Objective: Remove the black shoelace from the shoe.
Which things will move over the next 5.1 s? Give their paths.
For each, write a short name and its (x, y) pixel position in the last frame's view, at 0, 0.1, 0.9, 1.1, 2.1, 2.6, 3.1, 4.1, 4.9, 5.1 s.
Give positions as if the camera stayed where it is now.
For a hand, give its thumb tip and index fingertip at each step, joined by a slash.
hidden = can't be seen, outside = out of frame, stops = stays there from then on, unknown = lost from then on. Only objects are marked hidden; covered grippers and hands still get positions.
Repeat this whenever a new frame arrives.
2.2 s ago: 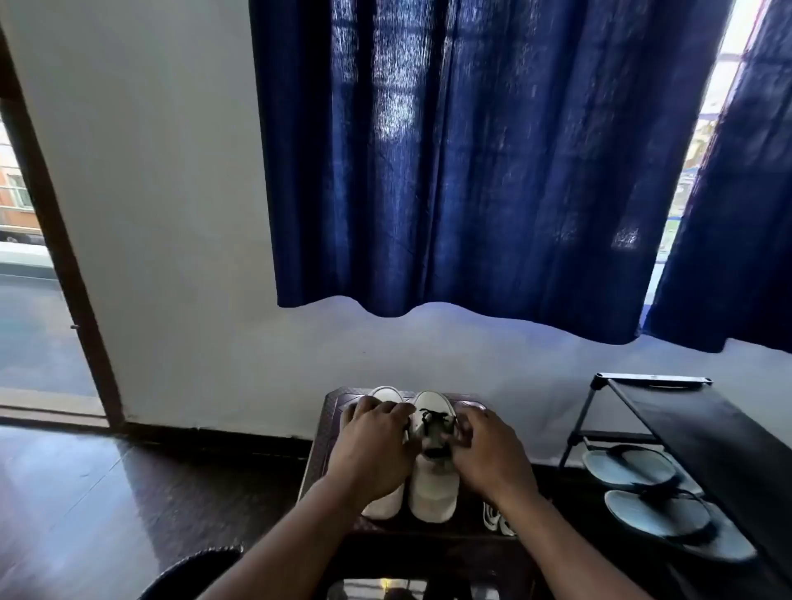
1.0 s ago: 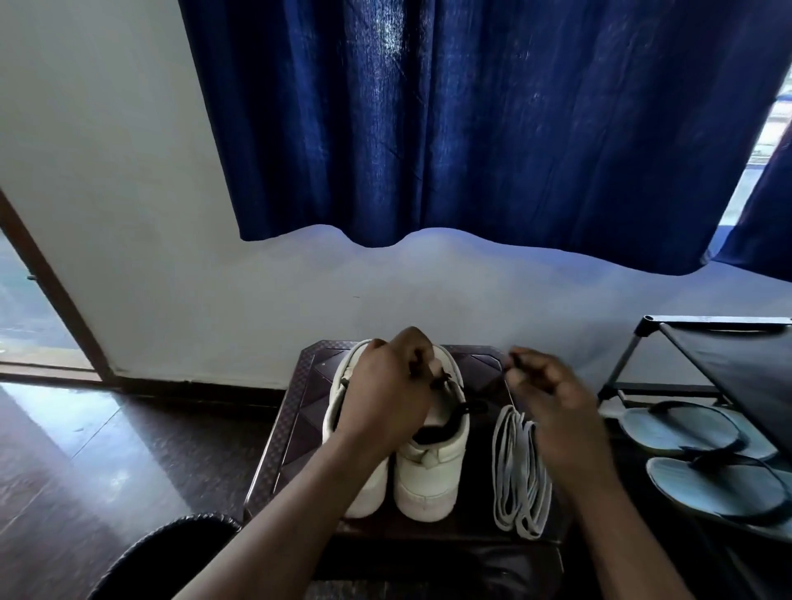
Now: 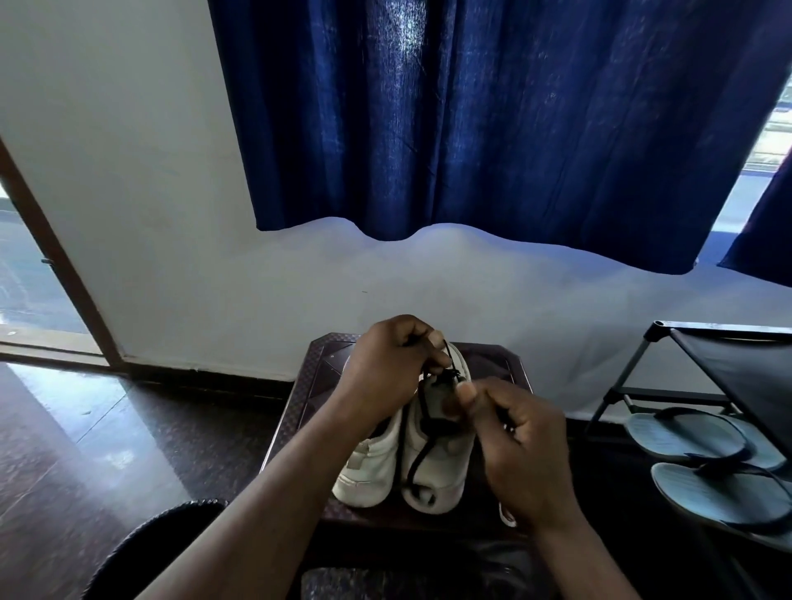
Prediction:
black shoelace: (436, 384) (434, 383) (434, 378) (449, 389) (444, 387) (439, 379) (436, 380) (449, 381) (460, 382) (450, 388)
white sneaker: (439, 433) (439, 433) (446, 439) (446, 439) (448, 438) (447, 437) (446, 437) (449, 443) (453, 442) (446, 445)
left hand: (432, 339)/(440, 350) (433, 337)/(441, 350) (403, 293)/(404, 312) (458, 381)/(445, 370) (446, 353)/(438, 354) (439, 347)/(425, 365) (422, 351)/(412, 355) (421, 375)/(407, 400) (426, 383)/(412, 404) (421, 384)/(411, 404)
right hand: (463, 384)/(453, 400) (478, 377)/(485, 383) (472, 406)/(478, 383) (469, 401)/(476, 385) (470, 390)/(474, 382) (467, 389)/(476, 385) (453, 403)/(448, 383) (474, 370)/(473, 370) (515, 355)/(513, 361) (444, 392)/(447, 378)

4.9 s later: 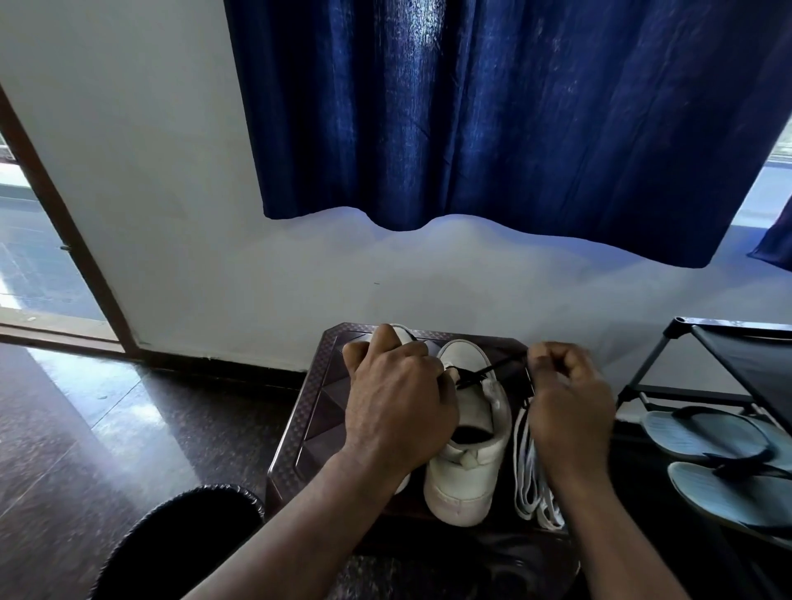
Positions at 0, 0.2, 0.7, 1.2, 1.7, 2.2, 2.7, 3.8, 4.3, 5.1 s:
black shoelace: (475, 375) (465, 380) (476, 374) (470, 378) (476, 380) (479, 383) (477, 389) (458, 366) stops
white sneaker: (468, 435) (461, 438) (467, 436) (466, 436) (464, 441) (464, 445) (464, 445) (453, 435) stops
left hand: (440, 375)/(426, 396) (435, 376)/(425, 396) (442, 376)/(426, 395) (443, 372)/(425, 390) (471, 375)/(475, 361) (461, 365)/(471, 365) (461, 377)/(473, 376) (428, 289)/(438, 313) (444, 296)/(451, 319) (440, 321)/(442, 328)
right hand: (533, 348)/(530, 354) (459, 384)/(462, 371) (529, 360)/(536, 356) (555, 346)/(546, 352) (478, 394)/(494, 372) (489, 397)/(501, 380) (483, 392)/(501, 379) (485, 398)/(488, 393) (482, 400)/(486, 390) (478, 395)/(487, 392)

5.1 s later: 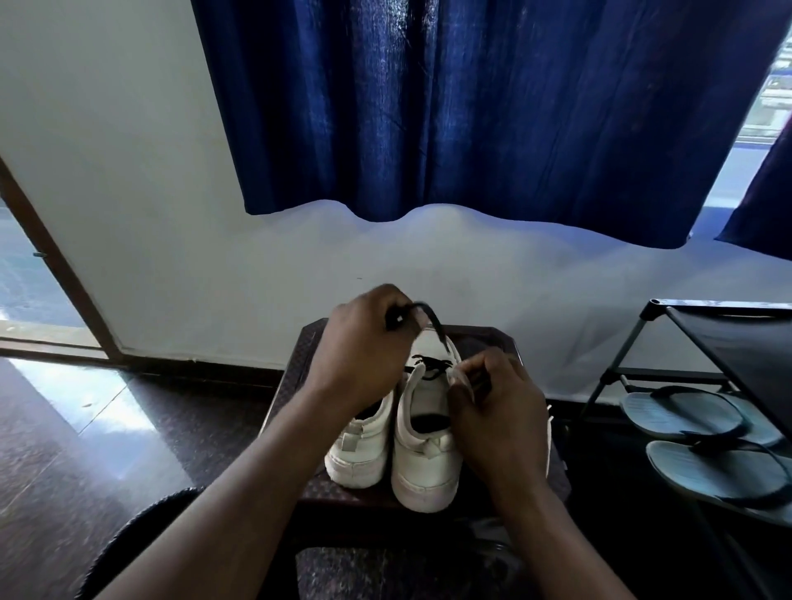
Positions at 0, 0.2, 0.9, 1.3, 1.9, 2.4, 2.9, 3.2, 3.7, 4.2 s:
black shoelace: (433, 356) (426, 360) (427, 372) (439, 373) (433, 374) (434, 372) (448, 369) (431, 372) (445, 373) (443, 372)
white sneaker: (428, 423) (429, 422) (439, 440) (440, 437) (438, 436) (435, 436) (442, 436) (435, 436) (444, 434) (443, 434)
left hand: (412, 310)/(414, 317) (388, 323)/(398, 304) (440, 377)/(411, 384) (421, 382)/(406, 394) (415, 381)/(412, 363) (417, 383)/(412, 358) (414, 383)/(413, 360) stops
right hand: (454, 382)/(461, 378) (456, 382)/(456, 367) (439, 392)/(427, 378) (460, 371)/(462, 372) (445, 369)/(442, 375) (432, 388)/(430, 383) (502, 345)/(497, 346) (433, 382)/(429, 379) (473, 367)/(475, 345) (531, 325)/(525, 328)

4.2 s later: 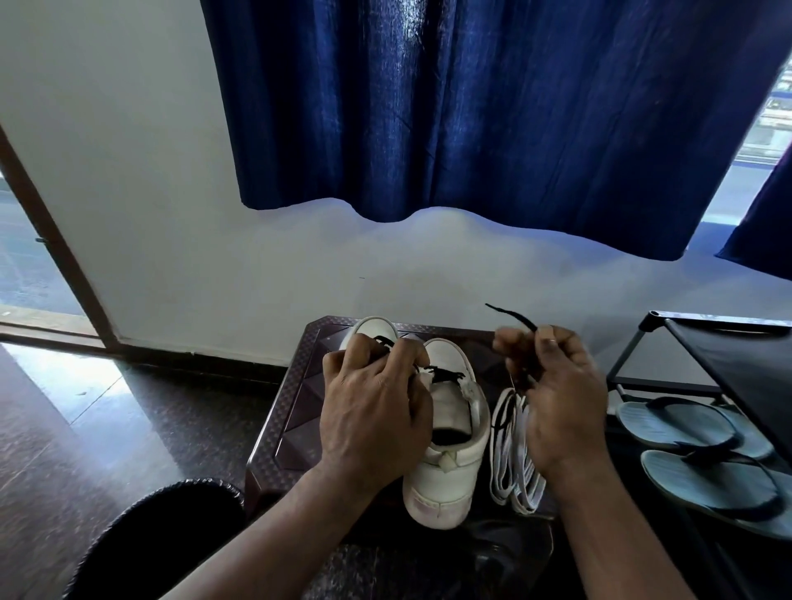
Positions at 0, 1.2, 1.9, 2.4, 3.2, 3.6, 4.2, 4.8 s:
black shoelace: (448, 374) (457, 373) (446, 376) (437, 373) (456, 377) (452, 376) (442, 375) (431, 374)
left hand: (417, 385)/(420, 363) (421, 359)/(439, 353) (441, 353)/(429, 351) (416, 353)/(406, 362) (438, 360)/(446, 363) (448, 367)/(442, 360) (425, 350)/(415, 349) (421, 372)/(409, 382)
right hand: (536, 331)/(531, 334) (480, 385)/(485, 377) (478, 386)/(480, 383) (477, 388)/(479, 382) (477, 385)/(477, 378) (474, 387)/(477, 383) (478, 390)/(471, 376) (447, 393)/(430, 381)

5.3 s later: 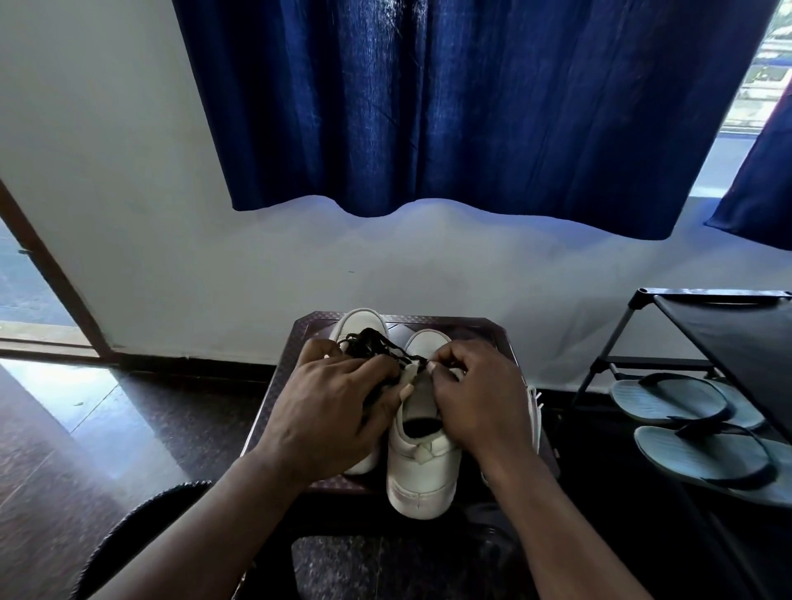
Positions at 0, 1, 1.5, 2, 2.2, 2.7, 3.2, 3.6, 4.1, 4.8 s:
black shoelace: (402, 354) (427, 360) (416, 360) (436, 360) (412, 358) (430, 362) (427, 349) (424, 362) (434, 352) (436, 358)
left hand: (406, 383)/(389, 382) (411, 363)/(395, 367) (396, 362)/(390, 367) (393, 361)/(392, 356) (394, 362)/(392, 355) (395, 364)/(397, 354) (395, 362)/(396, 353) (398, 360)/(395, 357) (417, 358)/(428, 341) (411, 352)/(422, 342)
right hand: (436, 362)/(432, 359) (446, 357)/(443, 356) (430, 347)/(435, 325) (506, 319)/(503, 320) (425, 353)/(420, 355) (480, 325)/(476, 328) (491, 322)/(483, 328) (444, 343)/(438, 343) (468, 346)/(464, 344) (458, 379)/(460, 361)

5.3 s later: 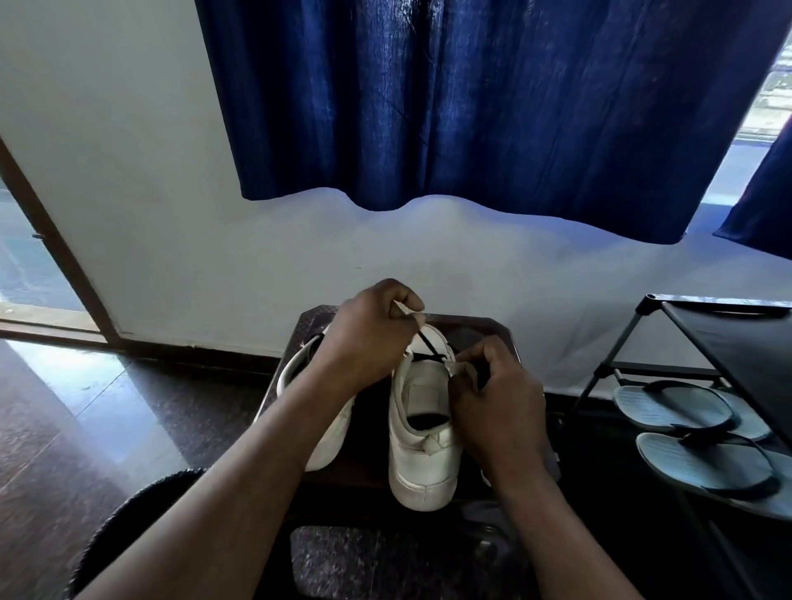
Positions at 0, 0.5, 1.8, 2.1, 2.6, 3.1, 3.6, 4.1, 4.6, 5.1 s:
black shoelace: (428, 350) (425, 345) (434, 361) (430, 350) (424, 357) (435, 357) (438, 359) (447, 334) (447, 321) (425, 300)
left hand: (417, 320)/(421, 315) (405, 289)/(397, 300) (427, 345)/(423, 348) (401, 326)/(420, 327) (387, 331)/(405, 319) (418, 346)/(417, 352) (427, 354)/(430, 353) (444, 285)/(454, 272) (428, 322)/(448, 311) (419, 273)/(434, 275)
right hand: (459, 380)/(462, 367) (459, 378)/(461, 364) (455, 372)/(458, 362) (456, 375)/(460, 363) (453, 373)/(457, 363) (454, 370)/(454, 361) (456, 370)/(456, 362) (456, 377)/(462, 354) (466, 326)/(467, 325) (465, 338)/(461, 346)

